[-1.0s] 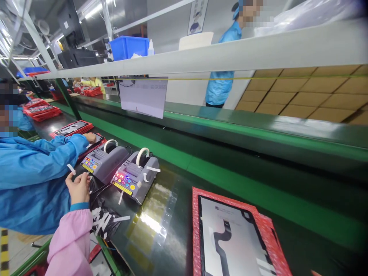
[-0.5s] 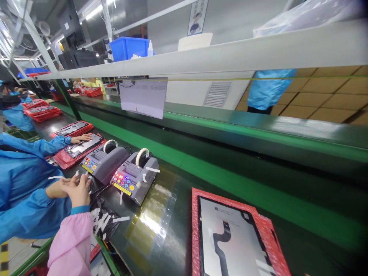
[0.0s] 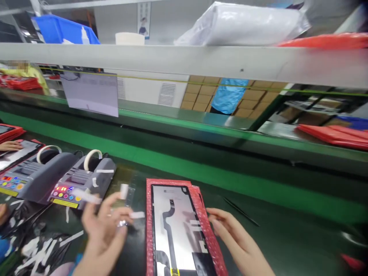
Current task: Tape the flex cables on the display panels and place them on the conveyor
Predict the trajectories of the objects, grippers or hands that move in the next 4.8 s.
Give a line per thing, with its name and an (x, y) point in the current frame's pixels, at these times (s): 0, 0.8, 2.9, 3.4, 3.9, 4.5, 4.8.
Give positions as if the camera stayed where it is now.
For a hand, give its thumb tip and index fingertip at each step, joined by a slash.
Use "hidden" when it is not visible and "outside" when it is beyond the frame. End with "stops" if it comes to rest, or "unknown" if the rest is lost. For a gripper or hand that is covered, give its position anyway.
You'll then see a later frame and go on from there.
long white tape strip: (60, 192) (146, 170) outside (231, 229) outside outside outside
right hand: (212, 220)/(205, 214) (175, 202)/(177, 209) unknown

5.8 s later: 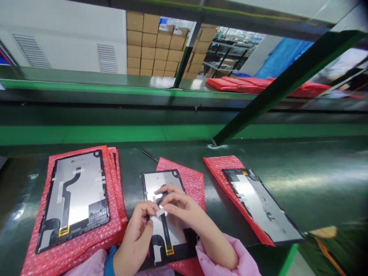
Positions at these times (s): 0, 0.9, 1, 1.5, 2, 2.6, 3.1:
display panel with flex cable: (168, 218) (168, 218) (168, 218) (168, 218) (179, 214) (166, 219) (91, 199)
red bubble wrap sleeve: (182, 209) (182, 209) (182, 209) (182, 209) (190, 209) (161, 200) (72, 202)
short white tape strip: (160, 212) (165, 188) (165, 188) (127, 182) (79, 175) stops
left hand: (148, 216)/(153, 216) (166, 206)/(167, 193) (167, 206)/(167, 194) (164, 202)/(166, 189) (147, 192)/(143, 182) (143, 209)/(149, 200) (35, 215)/(47, 213)
right hand: (165, 204)/(163, 206) (168, 185)/(169, 192) (168, 184)/(170, 191) (198, 207)/(203, 212) (197, 211)/(195, 202) (190, 230)/(189, 208) (110, 180)/(113, 187)

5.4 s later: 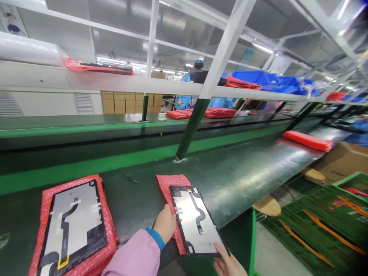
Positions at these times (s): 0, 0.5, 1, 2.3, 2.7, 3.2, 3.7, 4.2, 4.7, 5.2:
display panel with flex cable: (194, 220) (161, 216) (96, 207) (51, 235) stops
red bubble wrap sleeve: (175, 205) (149, 230) (56, 239) (52, 228) stops
long white tape strip: hidden hidden hidden hidden (25, 236) (47, 235) (50, 234) stops
short white tape strip: hidden hidden hidden hidden hidden (24, 227) (48, 229) (34, 228) (63, 210) (67, 209)
left hand: (181, 214)/(177, 210) (123, 233)/(127, 217) (32, 258)/(25, 244) unknown

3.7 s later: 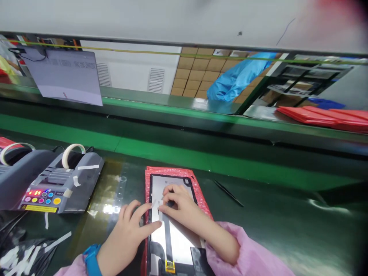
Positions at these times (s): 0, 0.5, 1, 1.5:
short white tape strip: (154, 205) (156, 206) (169, 194) (169, 194)
left hand: (131, 226)/(159, 223) (130, 229)/(149, 222) (145, 202)/(164, 197) (153, 200)/(173, 199)
right hand: (160, 208)/(163, 211) (163, 190)/(162, 192) (173, 190)/(179, 200) (175, 191)/(178, 192)

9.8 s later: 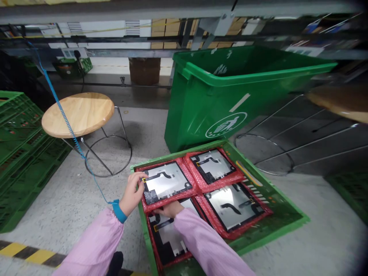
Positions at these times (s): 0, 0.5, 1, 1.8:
stack of display panels in red bubble wrap: (175, 234) (175, 234) (179, 239) (183, 217)
left hand: (147, 181)/(147, 179) (132, 187)/(139, 184) (130, 186)/(138, 184) (143, 197)/(160, 186)

